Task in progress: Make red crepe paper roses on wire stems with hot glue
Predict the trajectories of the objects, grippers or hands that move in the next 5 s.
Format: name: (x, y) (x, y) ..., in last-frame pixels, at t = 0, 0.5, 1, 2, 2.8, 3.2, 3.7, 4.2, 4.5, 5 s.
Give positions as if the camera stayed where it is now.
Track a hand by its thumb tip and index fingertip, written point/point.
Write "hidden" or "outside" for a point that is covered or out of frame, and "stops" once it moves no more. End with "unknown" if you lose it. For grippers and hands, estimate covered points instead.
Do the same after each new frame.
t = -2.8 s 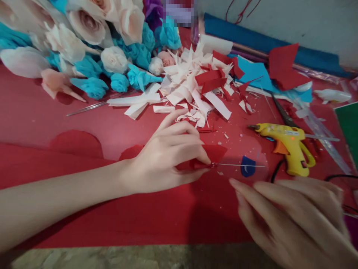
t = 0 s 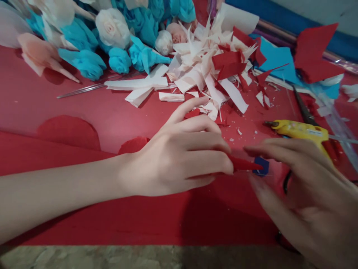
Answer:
red crepe paper rosebud on wire stem: (239, 163) (237, 172) (233, 164) (248, 168) (230, 166) (223, 170) (223, 172) (218, 176) (217, 181) (213, 183)
left hand: (222, 167)/(224, 175) (223, 168)/(222, 180) (222, 175)/(252, 139) (242, 191)/(259, 192) (248, 196)/(260, 185) (246, 200)/(246, 188) (242, 199)/(250, 189) (238, 196)/(234, 188) (243, 204)/(235, 195) (236, 205)/(238, 190)
right hand: (260, 170)/(255, 153) (241, 175)/(235, 169) (241, 177)/(235, 166) (253, 190)/(242, 192) (244, 195)/(240, 198) (241, 194)/(234, 202) (249, 192)/(256, 213) (245, 197)/(243, 210) (246, 194)/(236, 198) (240, 197)/(233, 203)

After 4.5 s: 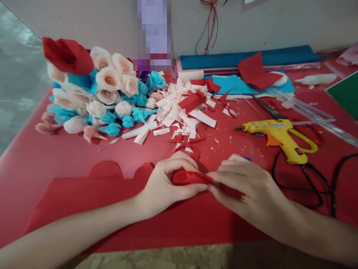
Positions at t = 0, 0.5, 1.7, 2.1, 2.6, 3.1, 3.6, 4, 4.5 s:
left hand: (207, 188)/(201, 183) (208, 192)/(212, 182) (202, 177)/(202, 173) (199, 176)/(201, 171) (200, 179)/(203, 174) (204, 185)/(206, 180) (202, 183)/(204, 178) (201, 181)/(203, 176) (199, 176)/(201, 172)
right hand: (211, 182)/(208, 187) (215, 188)/(215, 195) (212, 177)/(209, 183) (213, 177)/(209, 184) (211, 180)/(211, 184) (215, 183)/(219, 192) (213, 181)/(217, 191) (213, 179)/(216, 189) (219, 168)/(218, 172)

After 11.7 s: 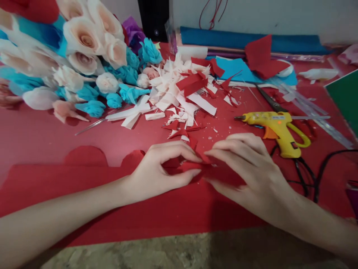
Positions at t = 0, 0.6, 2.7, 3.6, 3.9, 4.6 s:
red crepe paper rosebud on wire stem: (191, 165) (191, 164) (184, 165) (184, 156) (184, 151) (191, 162)
left hand: (194, 172)/(201, 166) (194, 171)/(200, 167) (197, 167)/(196, 169) (194, 162)/(195, 155) (190, 156)/(194, 148) (197, 168)/(202, 160)
right hand: (211, 172)/(211, 156) (212, 165)/(210, 162) (221, 179)/(219, 182) (227, 176)/(226, 178) (200, 173)/(199, 171) (202, 173)/(206, 174)

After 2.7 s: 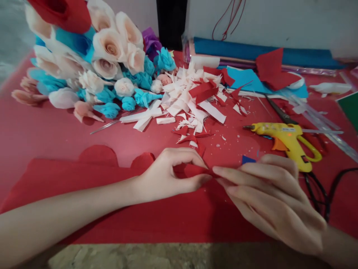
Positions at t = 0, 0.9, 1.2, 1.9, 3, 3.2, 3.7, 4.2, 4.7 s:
red crepe paper rosebud on wire stem: (194, 171) (195, 163) (196, 158) (201, 169) (193, 161) (190, 160) (190, 159) (189, 157) (188, 153)
left hand: (207, 175)/(205, 176) (204, 169)/(206, 163) (201, 164)/(205, 156) (208, 176)/(213, 169) (204, 166)/(204, 161) (204, 166)/(204, 162) (205, 166)/(203, 159) (203, 162)/(202, 158) (200, 156)/(198, 153)
right hand: (231, 189)/(229, 192) (238, 186)/(239, 189) (209, 181)/(209, 179) (212, 181)/(216, 183) (256, 95)/(258, 103) (262, 74)/(258, 93) (247, 117)/(233, 122) (237, 162)/(237, 172) (310, 90)/(311, 90)

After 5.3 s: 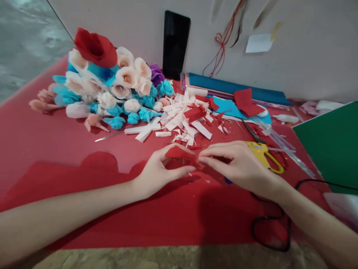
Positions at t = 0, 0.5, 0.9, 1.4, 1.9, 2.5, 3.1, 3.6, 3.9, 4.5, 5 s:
red crepe paper rosebud on wire stem: (180, 153) (177, 152) (137, 100) (177, 131) (251, 80) (213, 105) (205, 109) (206, 110) (205, 110) (207, 107) (199, 123)
red crepe paper petal: (139, 167) (139, 167) (139, 167) hidden hidden (142, 166) (143, 166) (141, 165) (141, 164) (163, 167) (187, 171)
left hand: (194, 167)/(193, 156) (193, 159)/(191, 160) (170, 119)/(167, 121) (189, 144)/(183, 148) (175, 135)/(189, 132) (145, 162)/(141, 169) (141, 162)/(145, 167) (143, 166)/(146, 166) (143, 163)/(142, 167) unknown
right hand: (202, 158)/(198, 164) (200, 160)/(194, 166) (233, 139)/(227, 143) (203, 163)/(194, 163) (226, 142)/(218, 148) (209, 153)/(202, 157) (207, 154)/(200, 159) (208, 154)/(200, 159) (208, 154)/(200, 160) (211, 154)/(202, 160) (206, 172)/(195, 175)

